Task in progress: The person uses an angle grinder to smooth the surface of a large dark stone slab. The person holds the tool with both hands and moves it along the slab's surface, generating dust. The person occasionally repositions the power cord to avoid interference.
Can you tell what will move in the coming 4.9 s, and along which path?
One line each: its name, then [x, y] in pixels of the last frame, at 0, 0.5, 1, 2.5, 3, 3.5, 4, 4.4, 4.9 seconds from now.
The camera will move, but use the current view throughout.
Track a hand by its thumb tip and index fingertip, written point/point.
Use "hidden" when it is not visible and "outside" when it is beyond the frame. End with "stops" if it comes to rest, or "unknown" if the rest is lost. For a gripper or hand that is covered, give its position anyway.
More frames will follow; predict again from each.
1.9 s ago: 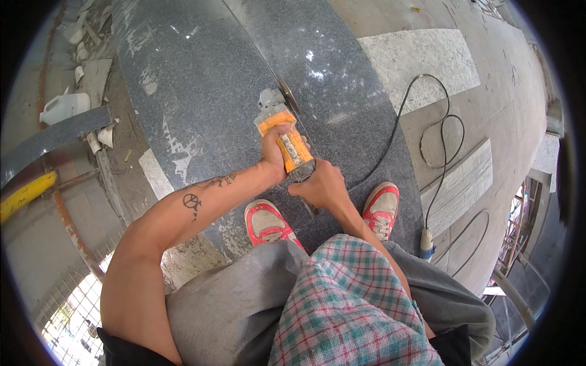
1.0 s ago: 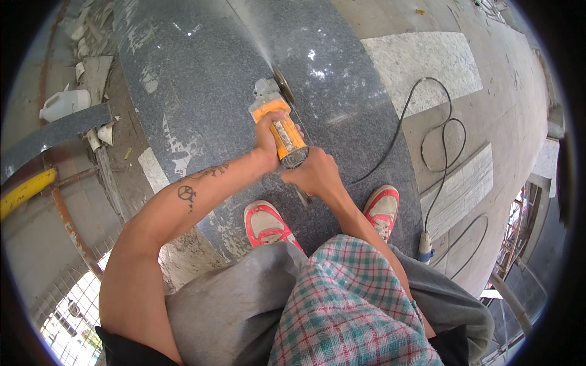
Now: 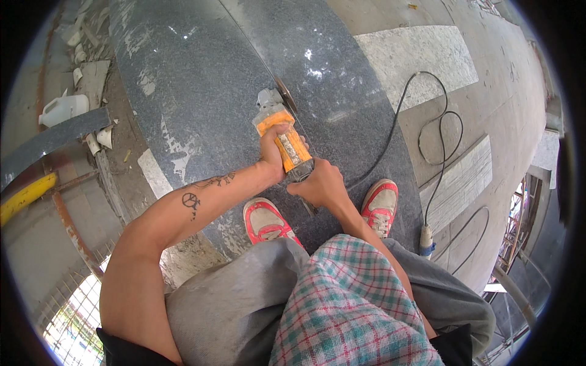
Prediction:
orange angle grinder: [283, 136] [285, 141] [286, 144] [283, 134] [286, 143] stops
left hand: [285, 125]/[294, 128] [286, 129]/[296, 132] [289, 132]/[298, 135] [284, 124]/[294, 128] [288, 133]/[297, 135] [290, 134]/[300, 139] stops
right hand: [293, 187]/[310, 174] [294, 191]/[310, 178] [297, 194]/[313, 180] [293, 186]/[309, 173] [293, 194]/[311, 180] [297, 196]/[313, 181] [297, 197]/[313, 182] stops

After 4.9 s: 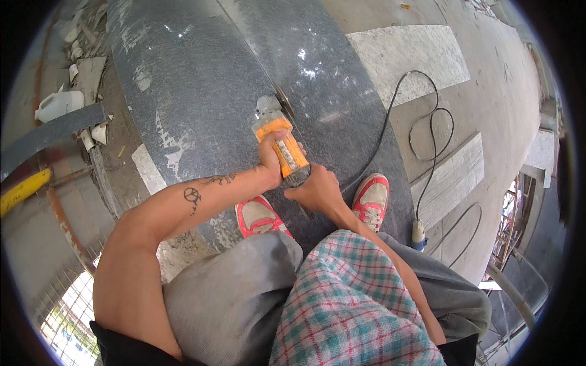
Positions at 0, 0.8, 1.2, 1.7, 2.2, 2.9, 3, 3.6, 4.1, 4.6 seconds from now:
orange angle grinder: [281, 141] [278, 133] [275, 124] outside outside outside outside [167, 149] [166, 171] [173, 165]
black power cord with plug: [436, 108] [436, 108] [436, 108] [436, 108] [495, 140] [501, 224] [526, 201] [426, 126] [435, 150] [434, 157]
left hand: [283, 131]/[293, 136] [279, 123]/[290, 127] [278, 115]/[287, 118] outside outside outside unknown
right hand: [290, 193]/[307, 180] [287, 183]/[304, 171] [283, 176]/[299, 164] [258, 62]/[289, 47] [511, 194]/[513, 193] [524, 257]/[520, 256] [548, 232]/[550, 234] [450, 107]/[456, 110] [443, 135]/[448, 131] [441, 137]/[447, 126]

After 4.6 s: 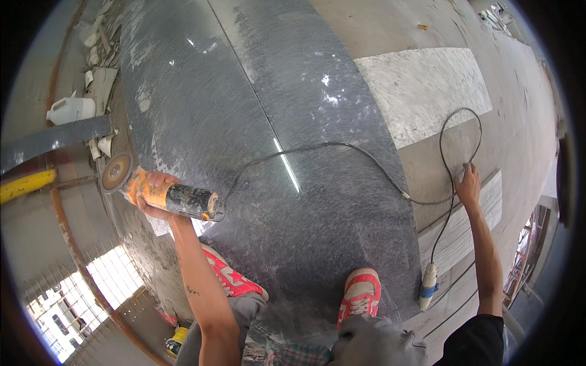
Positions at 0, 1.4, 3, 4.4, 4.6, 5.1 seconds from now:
orange angle grinder: [160, 193] [168, 209] [270, 246] [269, 198] [272, 188] [271, 181]
black power cord with plug: [449, 199] [451, 200] [469, 231] stops
left hand: [139, 200]/[145, 177] [143, 217]/[147, 193] [252, 251]/[265, 223] [269, 188]/[282, 183] [274, 180]/[287, 177] [271, 174]/[285, 172]
right hand: [458, 177]/[466, 164] [445, 241]/[446, 242] [316, 279]/[324, 233] [282, 254]/[300, 228] [281, 245]/[297, 222] [277, 238]/[296, 218]

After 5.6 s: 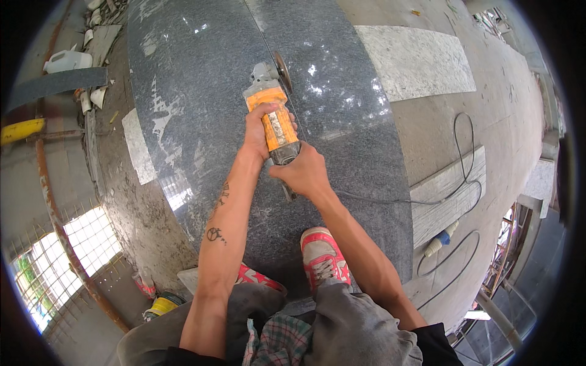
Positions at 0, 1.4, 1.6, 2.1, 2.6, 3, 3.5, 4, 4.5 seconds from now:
right hand: [273, 171]/[291, 157] [277, 164]/[290, 155] [278, 165]/[291, 156] [276, 167]/[292, 161] [277, 165]/[291, 158] [278, 171]/[292, 162] [278, 173]/[293, 163] [279, 177]/[294, 167] [279, 178]/[294, 170]

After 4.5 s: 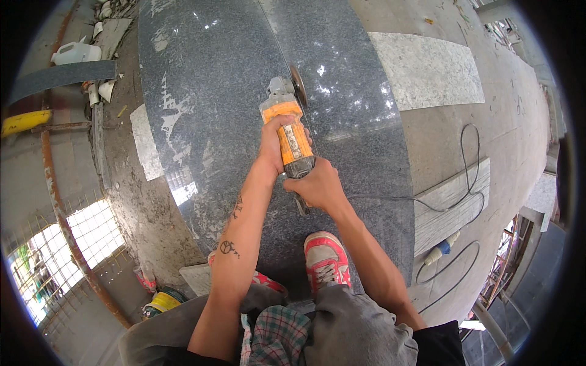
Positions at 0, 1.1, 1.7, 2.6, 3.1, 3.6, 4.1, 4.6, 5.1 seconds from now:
orange angle grinder: [288, 127] [287, 125] [289, 130] [286, 123] [288, 124] [291, 130] [291, 134] [292, 138] [293, 143]
left hand: [291, 116]/[301, 120] [288, 111]/[300, 117] [290, 117]/[303, 123] [287, 110]/[301, 117] [288, 112]/[302, 118] [292, 119]/[302, 122] [292, 122]/[304, 127] [294, 128]/[303, 129] [295, 132]/[305, 133]
right hand: [288, 182]/[303, 174] [288, 178]/[302, 173] [288, 184]/[304, 176] [287, 179]/[303, 173] [290, 181]/[305, 172] [294, 186]/[307, 175] [292, 188]/[306, 179] [291, 193]/[306, 182] [292, 197]/[308, 185]

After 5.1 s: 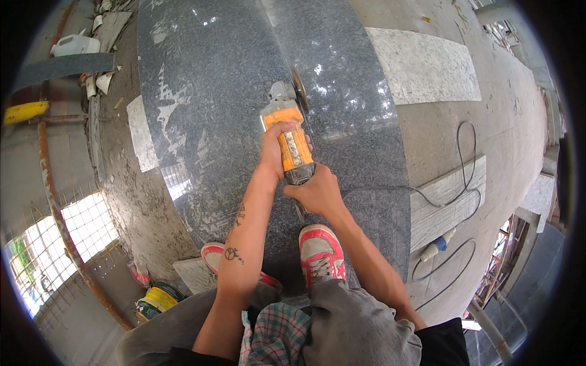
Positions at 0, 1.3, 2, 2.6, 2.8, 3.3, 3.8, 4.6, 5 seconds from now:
orange angle grinder: [288, 134] [287, 127] [287, 130] [284, 119] [286, 119] [284, 118] [287, 124] [290, 140] [291, 138]
left hand: [290, 122]/[300, 124] [289, 117]/[300, 119] [290, 120]/[300, 123] [285, 106]/[298, 113] [287, 108]/[298, 112] [285, 108]/[298, 113] [288, 112]/[300, 118] [291, 129]/[303, 135] [291, 127]/[303, 133]
right hand: [287, 188]/[303, 176] [287, 184]/[302, 173] [287, 187]/[302, 177] [283, 174]/[298, 167] [286, 175]/[302, 168] [284, 175]/[299, 171] [287, 180]/[302, 174] [289, 195]/[305, 185] [290, 193]/[305, 182]

